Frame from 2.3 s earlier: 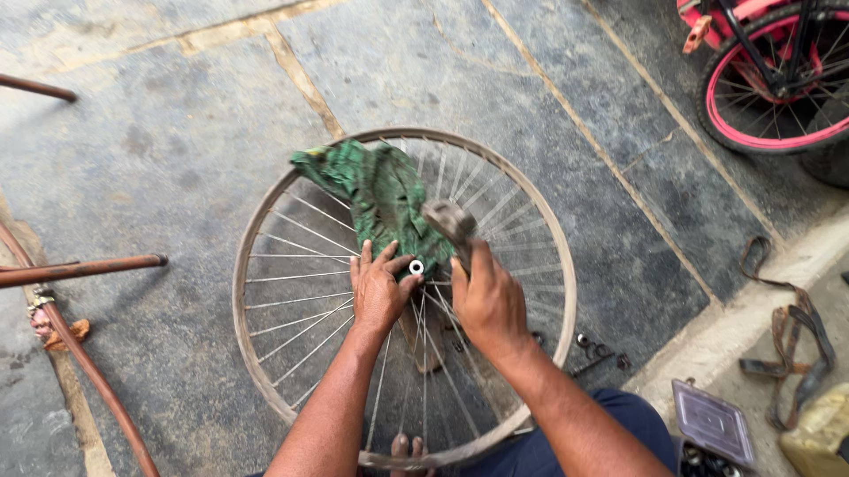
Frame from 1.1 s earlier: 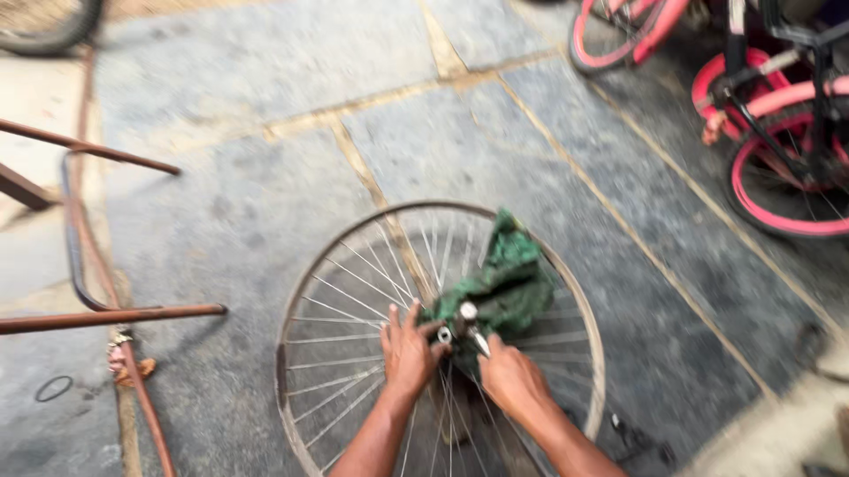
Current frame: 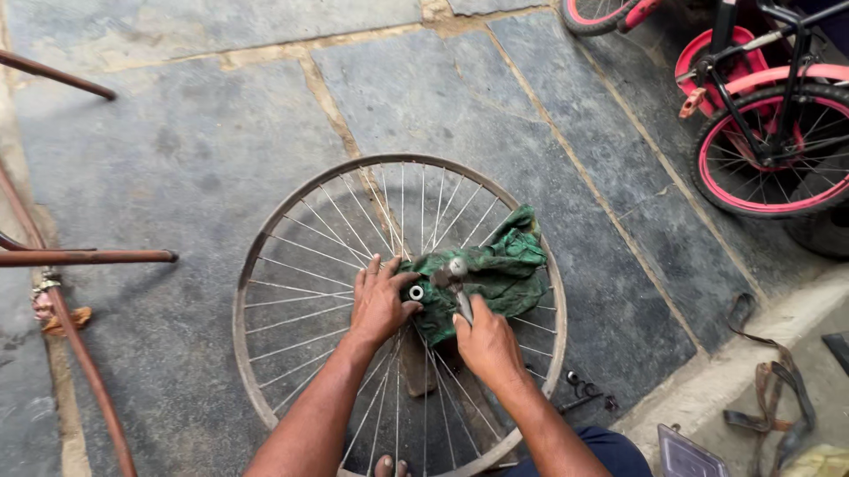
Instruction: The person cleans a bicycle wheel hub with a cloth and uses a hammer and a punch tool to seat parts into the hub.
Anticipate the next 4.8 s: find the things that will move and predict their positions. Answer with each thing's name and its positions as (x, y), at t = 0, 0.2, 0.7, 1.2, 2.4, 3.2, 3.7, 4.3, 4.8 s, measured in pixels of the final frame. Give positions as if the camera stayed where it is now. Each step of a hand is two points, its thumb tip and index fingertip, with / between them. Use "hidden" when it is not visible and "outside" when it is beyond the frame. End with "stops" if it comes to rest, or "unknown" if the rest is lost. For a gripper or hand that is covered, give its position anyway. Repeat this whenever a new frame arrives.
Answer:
steel hammer: (466, 307) (471, 270) (465, 281) (456, 265) (447, 292) (460, 301) (618, 329) (680, 378) (673, 378)
thin dark metal punch: (580, 403) (580, 403) (580, 403) (580, 403) (580, 403) (580, 403) (580, 403) (580, 403) (570, 364)
spoked bicycle wheel: (405, 310) (406, 303) (405, 302) (407, 302) (411, 302) (412, 300) (409, 287) (417, 285) (409, 293)
left hand: (419, 310)/(415, 274) (421, 295)/(413, 273) (420, 296)/(411, 273) (420, 295)/(411, 271) (425, 300)/(416, 272) (425, 296)/(417, 268) (430, 287)/(421, 264) (424, 294)/(422, 276) (413, 291)/(408, 280)
right hand: (456, 313)/(471, 308) (462, 286)/(473, 272) (458, 295)/(470, 284) (453, 282)/(469, 277) (446, 308)/(460, 291) (452, 315)/(466, 303) (601, 331)/(611, 324) (658, 370)/(655, 361) (575, 400)/(570, 387)

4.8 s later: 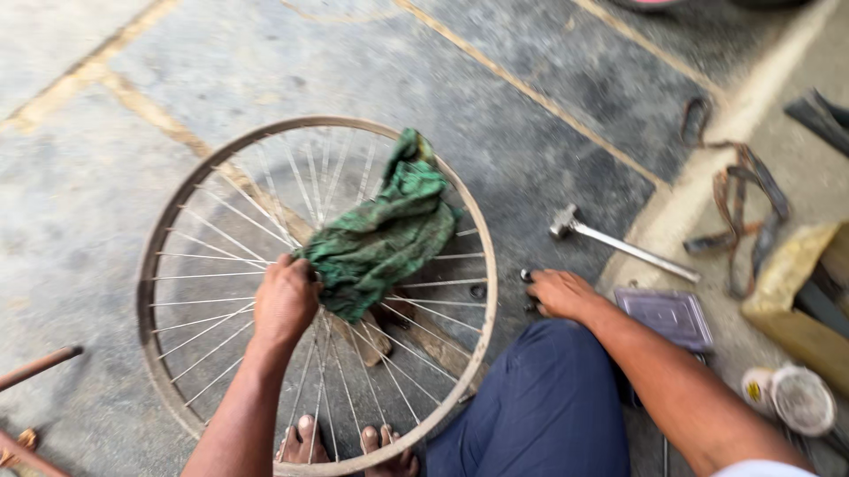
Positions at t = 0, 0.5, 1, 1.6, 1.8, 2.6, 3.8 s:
thin dark metal punch: (508, 278) (447, 250) (314, 293) (351, 291) (355, 289) (534, 236) (474, 260)
left hand: (319, 283)/(309, 275) (335, 282)/(315, 259) (334, 286)/(314, 264) (331, 288)/(310, 266) (318, 276)/(307, 270) (341, 297)/(317, 312) (326, 317)/(292, 308)
right hand: (542, 306)/(534, 295) (444, 257)/(447, 237) (334, 293)/(332, 283) (372, 300)/(368, 283) (382, 296)/(378, 283) (556, 246)/(559, 237) (338, 276)/(308, 241)

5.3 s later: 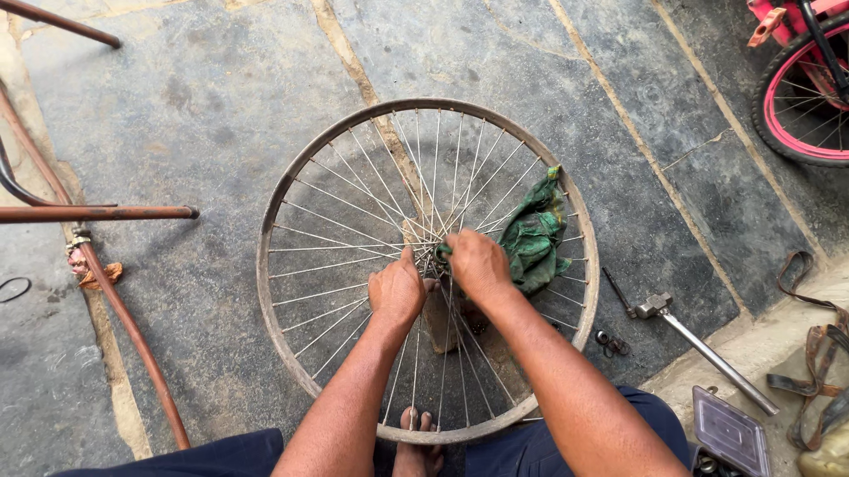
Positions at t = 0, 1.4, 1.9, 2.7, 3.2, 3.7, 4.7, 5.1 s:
steel hammer: (700, 347) (700, 347) (700, 347) (700, 347) (704, 347) (693, 316) (485, 253) (490, 240)
green cloth: (528, 241) (527, 242) (512, 239) (409, 435) stops
small steel socket: hidden hidden hidden (399, 239) (445, 250) (443, 251) (446, 246) (444, 241)
left hand: (437, 286)/(407, 257) (434, 282)/(405, 256) (434, 284)/(403, 250) (406, 244)/(395, 226) (456, 263)/(448, 240) (454, 264)/(441, 234) (443, 254)/(438, 232) (445, 255)/(438, 233)
right hand: (447, 253)/(448, 246) (514, 254)/(529, 242) (501, 290)/(507, 265) (571, 298)/(588, 278) (666, 338)/(687, 325) (673, 296)/(674, 300) (479, 272)/(493, 263) (482, 261)/(497, 248)

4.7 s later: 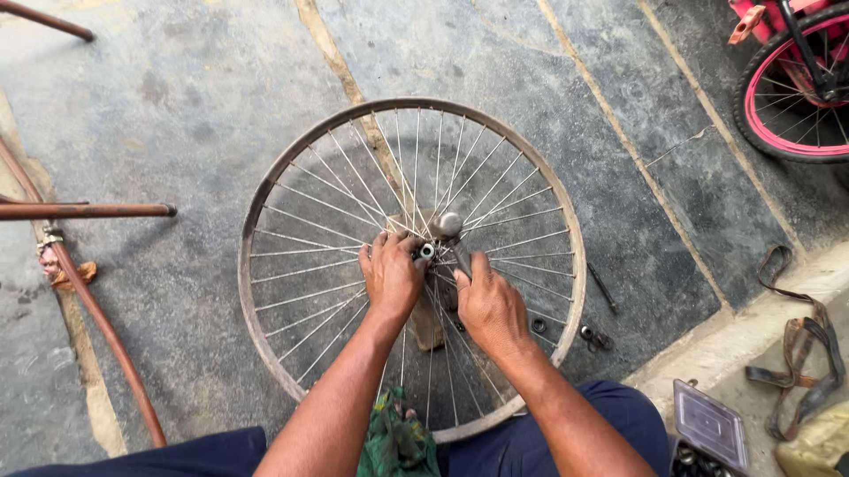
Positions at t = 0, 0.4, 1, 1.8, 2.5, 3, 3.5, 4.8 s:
steel hammer: (463, 260) (467, 247) (483, 323) (470, 264) (483, 333) (467, 271) (464, 277) (475, 256)
right hand: (459, 277)/(474, 268) (462, 267)/(477, 253) (472, 298)/(481, 308) (461, 283)/(479, 264) (467, 311)/(480, 315) (458, 281)/(473, 272) (453, 287)/(468, 278) (461, 268)/(476, 261)

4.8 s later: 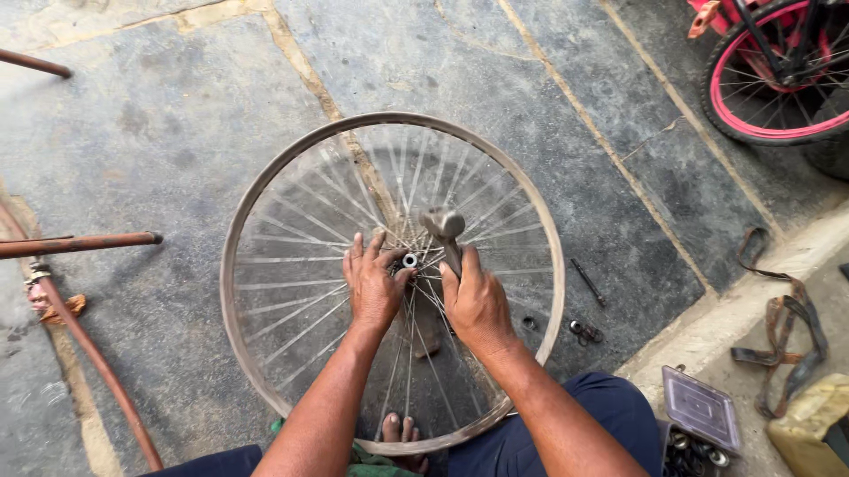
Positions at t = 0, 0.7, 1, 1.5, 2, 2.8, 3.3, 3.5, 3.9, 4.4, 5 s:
steel hammer: (452, 254) (450, 266) (446, 272) (456, 276) (505, 341) (491, 344) (495, 344) (540, 324) (650, 327) (650, 344) (645, 333)
spoked bicycle wheel: (398, 276) (399, 278) (403, 274) (406, 278) (420, 280) (430, 279) (433, 271) stops
small steel socket: (410, 260) (409, 262) (411, 258) (413, 260) hidden hidden hidden (394, 243) (389, 262) hidden hidden
left hand: (413, 272)/(405, 250) (408, 279)/(402, 251) (414, 275)/(405, 253) (410, 271)/(407, 251) (412, 264)/(414, 259) (412, 261)/(413, 260) (417, 253)/(411, 251) (398, 245)/(391, 234) (399, 261)/(394, 255) (408, 272)/(403, 267) (249, 175)/(267, 177)
right hand: (445, 269)/(459, 261) (446, 278)/(462, 270) (441, 280)/(454, 269) (452, 287)/(465, 282) (484, 326)/(497, 335) (466, 328)/(474, 337) (463, 319)/(464, 327) (510, 303)/(514, 306) (634, 327)/(644, 320) stops

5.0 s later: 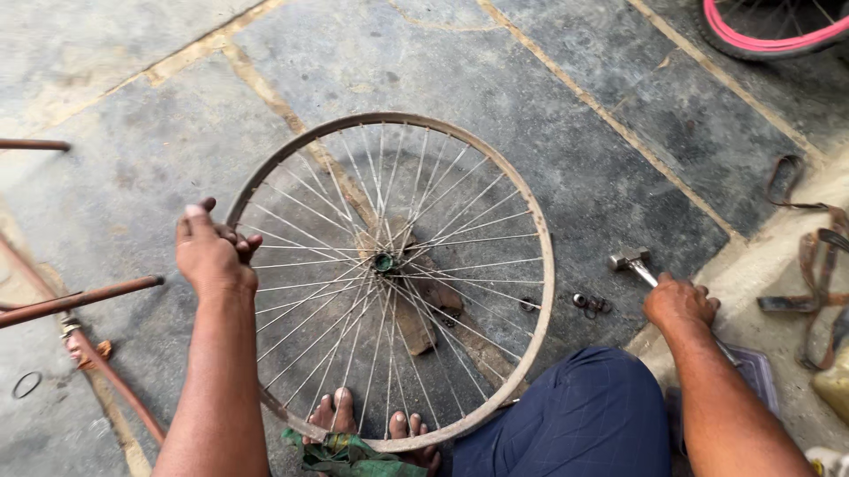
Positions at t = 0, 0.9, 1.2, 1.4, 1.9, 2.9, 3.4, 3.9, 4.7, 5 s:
left hand: (205, 212)/(225, 209) (388, 271)/(381, 260) (392, 274)/(385, 269) (377, 272)/(370, 269) (224, 227)/(228, 250) (350, 263)/(346, 272) (380, 278)/(379, 265) (376, 277)/(374, 274) (382, 275)/(377, 279) (383, 282)/(369, 301)
right hand: (661, 296)/(666, 283) (479, 324)/(487, 295) (478, 325)/(484, 298) (479, 325)/(483, 298) (474, 326)/(480, 300) (468, 325)/(474, 300) stops

